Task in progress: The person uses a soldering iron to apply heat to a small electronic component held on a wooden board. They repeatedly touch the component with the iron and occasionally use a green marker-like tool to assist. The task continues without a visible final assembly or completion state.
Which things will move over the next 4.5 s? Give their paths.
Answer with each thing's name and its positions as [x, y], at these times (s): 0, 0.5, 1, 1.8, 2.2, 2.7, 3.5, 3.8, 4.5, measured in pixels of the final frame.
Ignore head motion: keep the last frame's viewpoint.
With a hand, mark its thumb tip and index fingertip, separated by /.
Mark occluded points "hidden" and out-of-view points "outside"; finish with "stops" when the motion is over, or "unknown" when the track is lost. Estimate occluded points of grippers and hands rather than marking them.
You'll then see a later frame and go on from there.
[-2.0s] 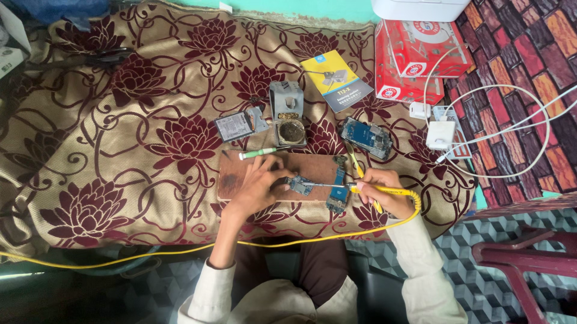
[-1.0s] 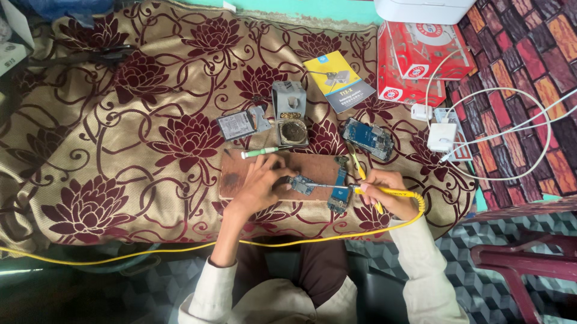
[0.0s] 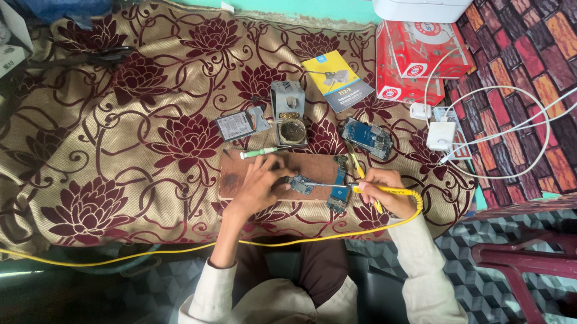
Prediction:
yellow soldering iron: [361, 188] [361, 188] [361, 188] [361, 188] [361, 188] [361, 188] [361, 189] [357, 194] [340, 207]
left hand: [287, 192]/[295, 176] [288, 192]/[295, 177] [288, 191]/[295, 177] [289, 190]/[295, 177] [289, 191]/[295, 177] [288, 191]/[295, 177] [289, 189]/[296, 174] [288, 190]/[295, 173] [294, 192]/[283, 174]
right hand: [362, 187]/[365, 191] [363, 187]/[367, 192] [363, 186]/[367, 191] [363, 187]/[368, 192] [363, 186]/[369, 192] [364, 186]/[368, 192] [362, 188]/[366, 193] [357, 193]/[360, 196] [335, 213]/[339, 207]

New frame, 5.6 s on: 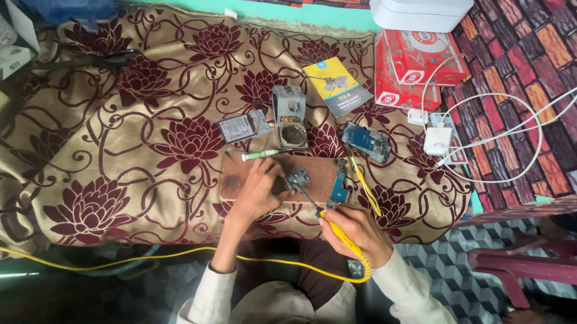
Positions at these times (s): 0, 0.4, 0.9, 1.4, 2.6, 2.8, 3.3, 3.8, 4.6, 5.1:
yellow soldering iron: [327, 219] [328, 219] [327, 219] [328, 211] [329, 210] [330, 210] [330, 208] [344, 178] [327, 132] [338, 134]
right hand: [322, 223]/[327, 219] [322, 223]/[327, 219] [322, 224]/[327, 220] [322, 212]/[328, 212] [323, 212]/[329, 213] [323, 211]/[331, 214] [323, 212]/[331, 215] [345, 176]/[346, 184] [321, 129]/[329, 138] [335, 128]/[337, 137]

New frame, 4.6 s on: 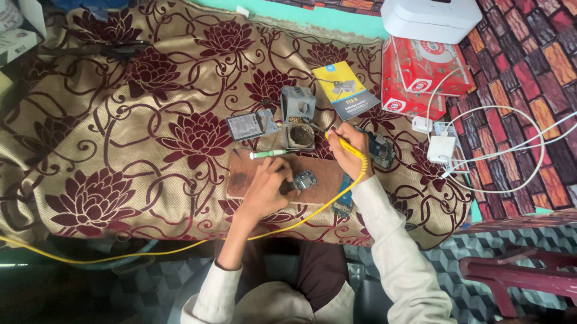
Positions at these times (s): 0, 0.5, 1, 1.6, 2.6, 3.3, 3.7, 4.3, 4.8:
yellow soldering iron: [335, 137] [347, 139] [349, 198] [342, 210] stops
right hand: [330, 133]/[337, 142] [344, 133]/[345, 142] [347, 196]/[348, 201] [339, 207]/[344, 211] stops

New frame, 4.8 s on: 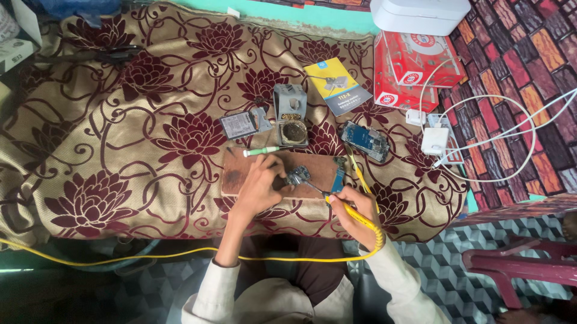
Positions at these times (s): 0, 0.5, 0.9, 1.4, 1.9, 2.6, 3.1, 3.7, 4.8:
green and white screwdriver: [264, 150] [264, 150] [264, 150] [267, 152] [271, 177] [269, 186] [273, 185] [285, 172] [281, 172]
left hand: [290, 191]/[281, 180] [290, 190]/[281, 178] [294, 185]/[282, 176] [264, 160]/[262, 148] [267, 183]/[267, 177] [260, 193]/[266, 184] [260, 196]/[273, 181] [286, 178]/[289, 170] [284, 178]/[276, 158]

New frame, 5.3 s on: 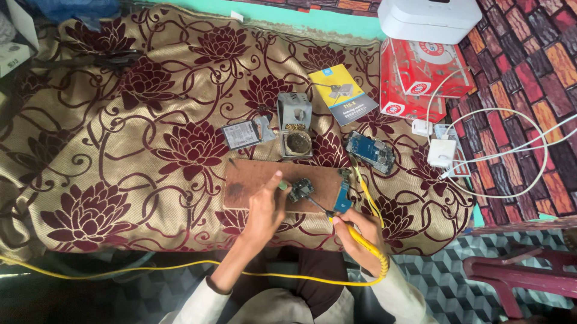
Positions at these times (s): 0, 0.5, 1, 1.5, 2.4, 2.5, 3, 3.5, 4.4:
yellow soldering iron: [337, 222] [334, 224] [333, 222] [327, 226] [324, 231] [324, 231] [332, 231] [327, 234] [322, 236]
right hand: [335, 220]/[340, 223] [328, 225]/[335, 229] [328, 224]/[335, 228] [320, 227]/[324, 225] [318, 233]/[321, 230] [318, 232]/[322, 230] [326, 231]/[334, 234] [323, 235]/[327, 237] [316, 238]/[321, 237]

